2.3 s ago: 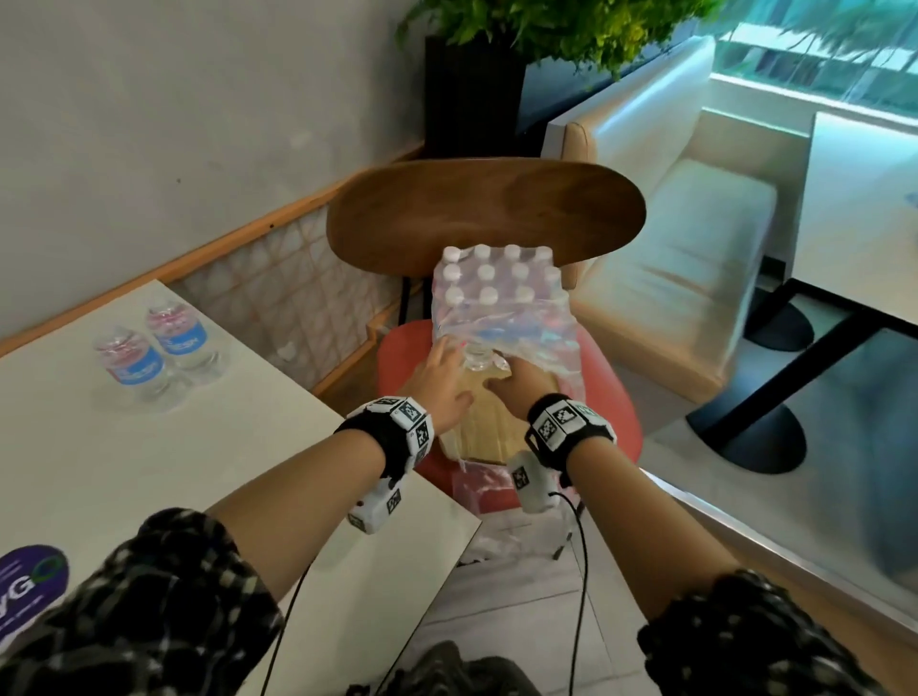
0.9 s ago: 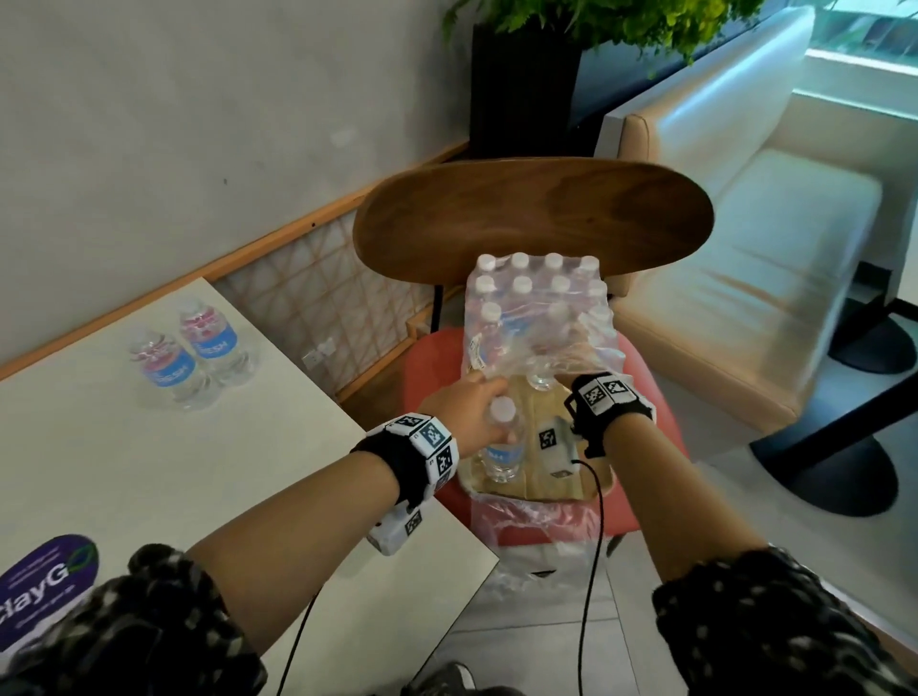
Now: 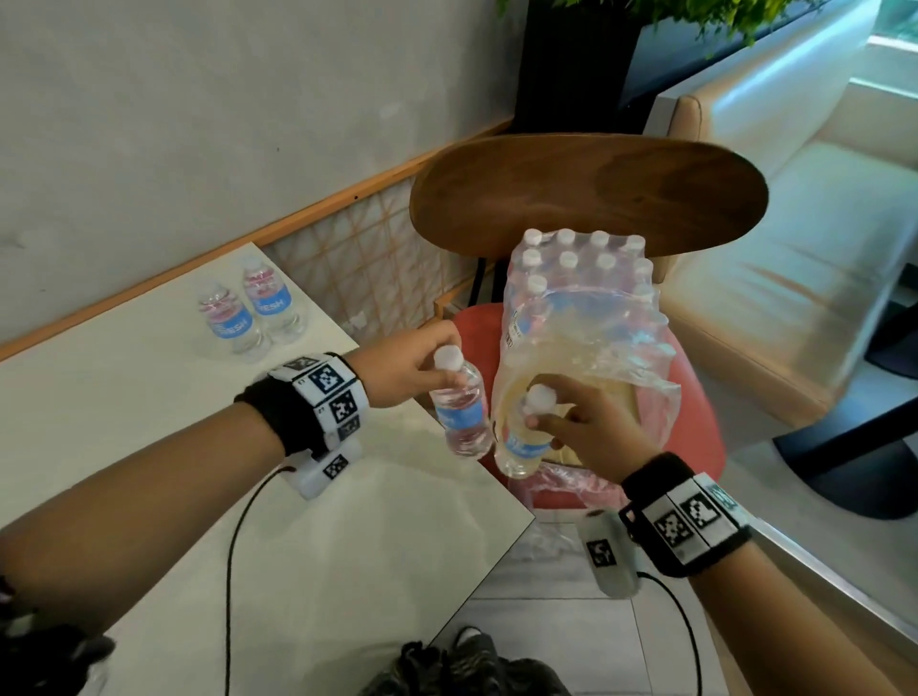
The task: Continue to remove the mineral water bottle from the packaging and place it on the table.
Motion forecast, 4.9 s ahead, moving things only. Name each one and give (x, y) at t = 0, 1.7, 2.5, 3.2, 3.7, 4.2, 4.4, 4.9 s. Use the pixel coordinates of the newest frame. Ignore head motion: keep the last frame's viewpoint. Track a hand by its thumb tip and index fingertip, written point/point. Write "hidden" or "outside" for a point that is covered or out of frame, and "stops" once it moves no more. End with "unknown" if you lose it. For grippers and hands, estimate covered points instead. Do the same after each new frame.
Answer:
small water bottle: (460, 403) hidden hidden hidden (402, 435) (402, 435) (402, 435) (326, 451)
small water bottle: (526, 432) (410, 480) (410, 480) (410, 480) (410, 480) (410, 480) (410, 480) (338, 490)
small water bottle: (532, 309) (539, 333) (534, 406) (521, 401) (485, 415) (438, 428) (437, 426) (380, 434)
small water bottle: hidden hidden (641, 342) (611, 352) (541, 439) (462, 477) (461, 476) (390, 485)
left hand: (469, 380)/(454, 365) (545, 381)/(527, 345) (529, 384)/(528, 376) (525, 384)/(503, 383) (476, 399)/(462, 384) (440, 427)/(445, 407) (448, 426)/(453, 403) (389, 424)/(395, 404)
right hand: (525, 419)/(525, 386) (539, 345)/(547, 339) (595, 383)/(608, 363) (606, 385)/(621, 375) (531, 448)/(537, 399) (446, 503)/(457, 428) (436, 519)/(452, 417) (352, 530)/(388, 422)

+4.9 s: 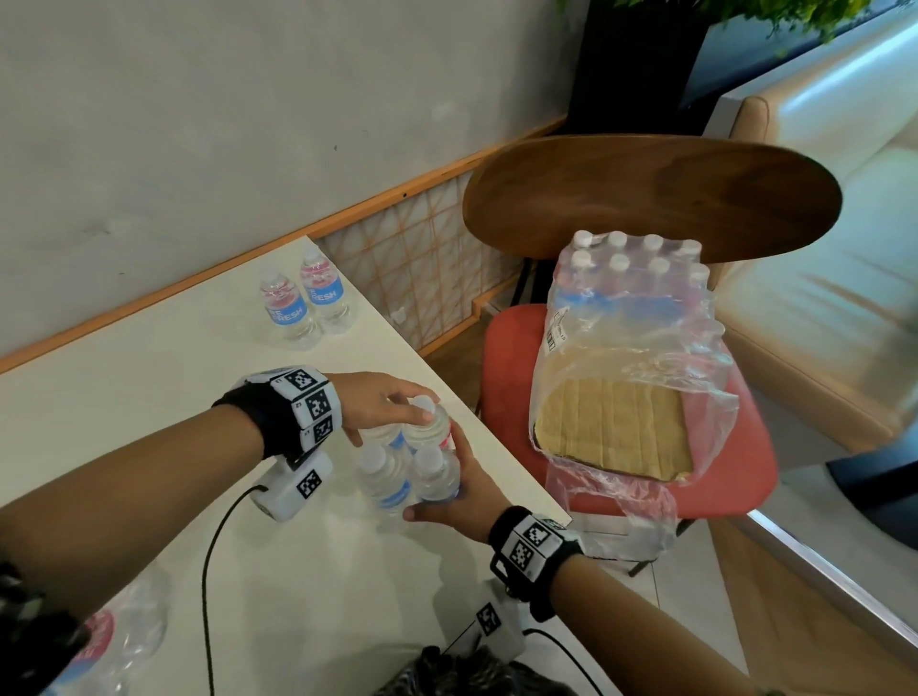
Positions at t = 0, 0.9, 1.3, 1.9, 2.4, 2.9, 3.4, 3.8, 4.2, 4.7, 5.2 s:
small water bottle: (383, 475) (419, 495) (419, 495) (419, 495) (419, 495) (419, 495) (419, 495) (419, 495) (419, 495) (287, 504) (254, 517)
small water bottle: (427, 423) hidden hidden hidden hidden hidden hidden hidden (389, 440) (330, 458) (306, 472)
small water bottle: (435, 474) hidden hidden hidden hidden hidden (414, 482) (414, 482) (414, 482) (338, 507) (303, 529)
small water bottle: (617, 284) (617, 284) (617, 284) (612, 321) (597, 361) (585, 364) (562, 425) (453, 427) (441, 425) (381, 440) (349, 449)
small water bottle: (656, 288) (656, 288) (656, 288) (656, 288) (656, 288) (630, 322) (612, 407) (520, 488) (461, 473) (389, 489) (358, 505)
left hand: (436, 415)/(441, 397) (602, 390)/(616, 367) (599, 364)/(606, 310) (602, 351)/(616, 325) (591, 332)/(601, 332) (597, 357)/(589, 337) (564, 416)/(551, 384) (462, 422)/(464, 396) (443, 429)/(459, 397) (371, 447)/(404, 425) (439, 396)/(449, 365)
right hand: (396, 514)/(434, 413) (591, 398)/(593, 383) (615, 337)/(621, 311) (616, 335)/(620, 329) (625, 330)/(640, 321) (647, 375)/(653, 314) (604, 404)/(609, 381) (517, 486)/(515, 453) (433, 524)/(463, 437) (357, 531)/(416, 446) (446, 473)/(457, 447)

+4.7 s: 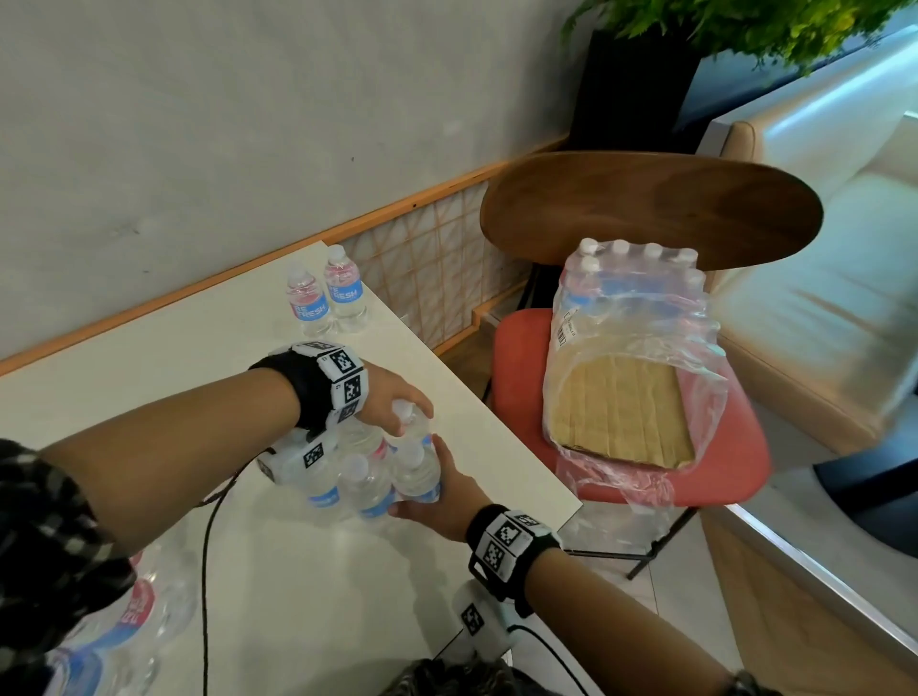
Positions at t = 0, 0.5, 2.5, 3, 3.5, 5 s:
small water bottle: (318, 484) (290, 494) hidden hidden hidden hidden
small water bottle: (361, 439) (338, 453) hidden hidden hidden hidden
small water bottle: (367, 487) (335, 511) stops
small water bottle: (407, 425) (377, 433) hidden hidden hidden hidden
small water bottle: (415, 471) (387, 490) stops
small water bottle: (691, 297) (691, 297) (568, 402) (571, 404) (569, 402) (422, 447)
small water bottle: (585, 287) (585, 287) (585, 287) (593, 308) (601, 328) (454, 484)
clear plastic packaging with cardboard base: (633, 362) (633, 362) (626, 348) (628, 343) (630, 344) (609, 372)
left hand: (402, 428)/(429, 410) (466, 380)/(473, 354) (569, 359)/(583, 342) (588, 379)/(589, 359) (586, 383)/(589, 361) (389, 465)/(400, 404)
right hand: (387, 507)/(438, 432) (469, 454)/(476, 434) unknown

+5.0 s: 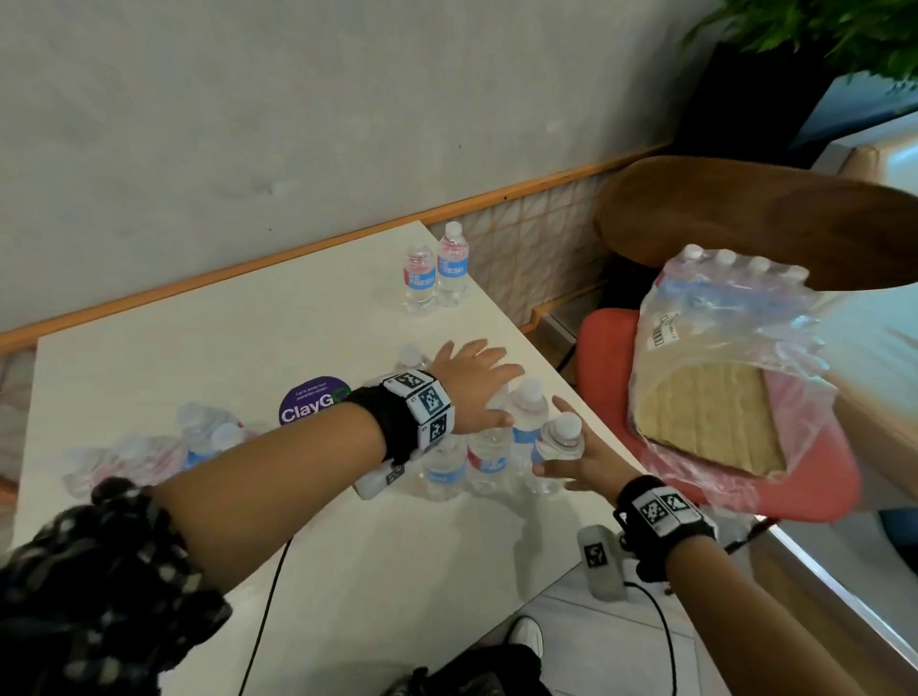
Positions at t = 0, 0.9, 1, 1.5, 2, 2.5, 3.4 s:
small water bottle: (488, 453) (419, 450) (415, 448) (372, 457) (309, 480) (238, 503) (238, 503)
small water bottle: (525, 415) (459, 412) (453, 413) (410, 424) (352, 440) (343, 445) (338, 444)
small water bottle: (555, 452) (472, 455) (466, 456) (423, 470) (366, 488) (353, 498) (346, 501)
left hand: (513, 419)/(522, 369) (420, 384)/(446, 350) (408, 389)/(434, 359) (484, 389)/(497, 366) (396, 399)/(422, 391) (371, 395)/(392, 383) (367, 351)/(370, 339)
right hand: (530, 474)/(545, 401) (442, 497)/(465, 405) (437, 497)/(462, 405) (402, 510)/(429, 413) (340, 537)/(367, 422) (316, 553)/(361, 428) (373, 424)/(396, 409)

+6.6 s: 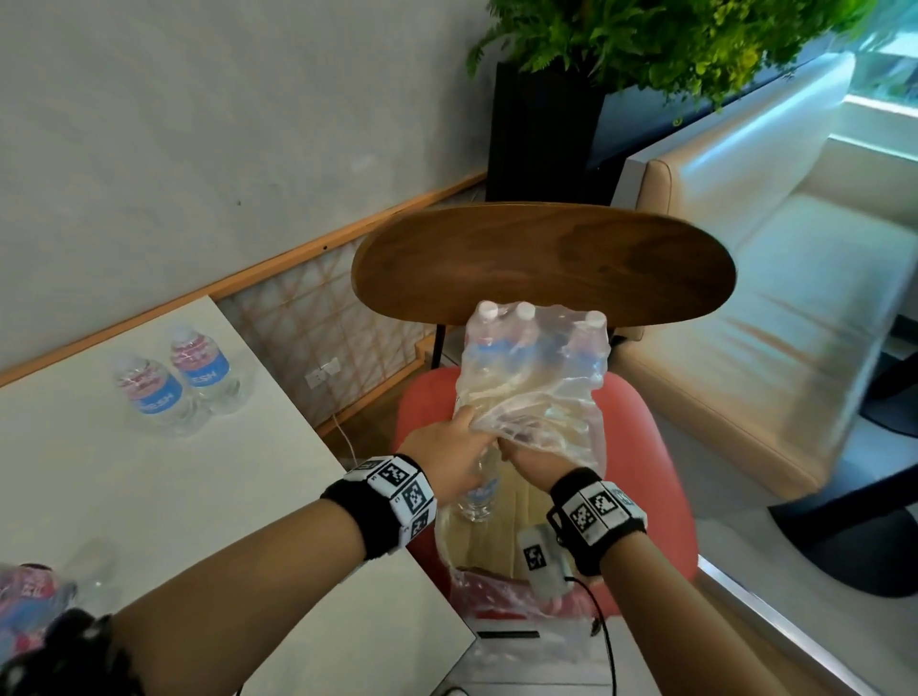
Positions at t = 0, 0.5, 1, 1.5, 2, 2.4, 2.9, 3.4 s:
small water bottle: (479, 485) (473, 473) (469, 478) (471, 480) (467, 486) (438, 551) (165, 632) outside
small water bottle: (524, 336) (527, 343) (530, 348) (533, 353) (536, 418) (518, 506) (316, 626) outside
clear plastic packaging with cardboard base: (526, 442) (519, 432) (521, 437) (520, 435) (516, 445) (508, 468) (480, 511) (480, 511)
left hand: (484, 474)/(495, 443) (469, 458)/(490, 443) (458, 467)/(488, 448) (460, 464)/(490, 448) (462, 458)/(484, 444) (469, 523)/(458, 493) (225, 576)/(219, 538) (143, 612)/(171, 560)

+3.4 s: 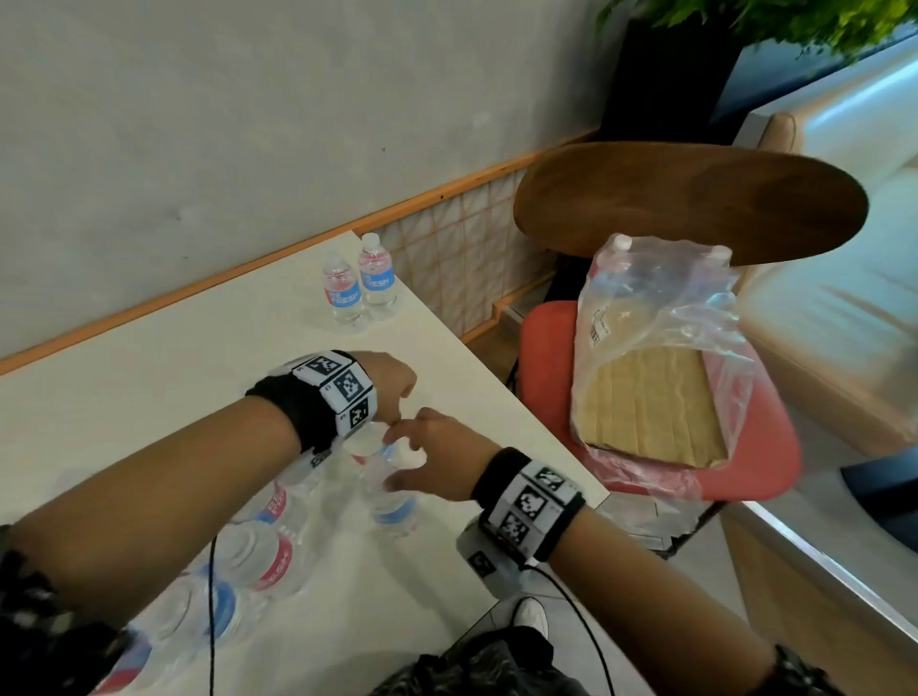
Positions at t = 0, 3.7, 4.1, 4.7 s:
small water bottle: (612, 265) (591, 395) (595, 401) (613, 348)
small water bottle: (713, 278) (713, 278) (714, 300) (715, 331)
left hand: (397, 415)/(403, 390) (638, 378)/(644, 356) (643, 382)/(648, 359) (639, 330)/(652, 314)

